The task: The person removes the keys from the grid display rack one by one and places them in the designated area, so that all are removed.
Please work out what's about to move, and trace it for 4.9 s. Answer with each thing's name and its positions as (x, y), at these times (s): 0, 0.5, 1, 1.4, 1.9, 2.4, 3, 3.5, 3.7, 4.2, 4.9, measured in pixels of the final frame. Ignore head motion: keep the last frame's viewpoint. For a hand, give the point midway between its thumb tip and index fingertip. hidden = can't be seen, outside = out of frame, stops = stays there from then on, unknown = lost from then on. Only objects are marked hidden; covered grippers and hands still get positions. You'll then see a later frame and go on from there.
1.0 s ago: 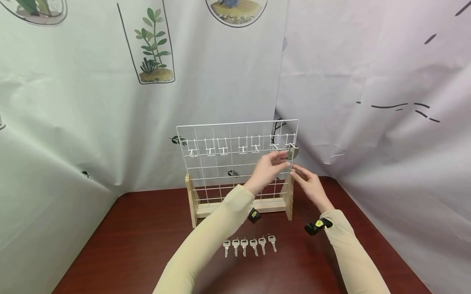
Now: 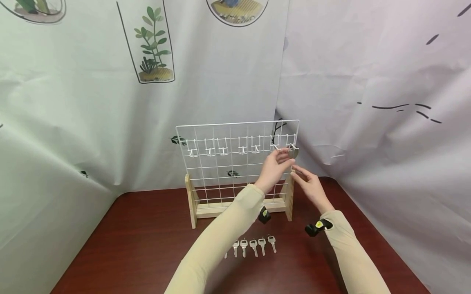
silver key: (294, 154) (298, 157) (300, 159) (300, 164) (287, 171) (262, 183) (240, 192) (226, 200) (222, 203) (217, 213) (217, 226)
left hand: (291, 155) (295, 154) (299, 156) (298, 157) (284, 166) (260, 177) (237, 186) (223, 196) (220, 199) (215, 208) (213, 222)

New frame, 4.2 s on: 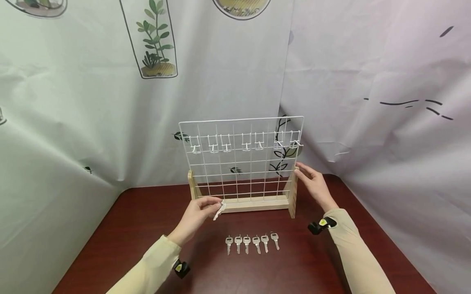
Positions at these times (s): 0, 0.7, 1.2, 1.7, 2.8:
silver key: (220, 211) (220, 223) (220, 235) (220, 241) (221, 245)
left hand: (218, 206) (216, 219) (216, 232) (216, 238) (216, 243)

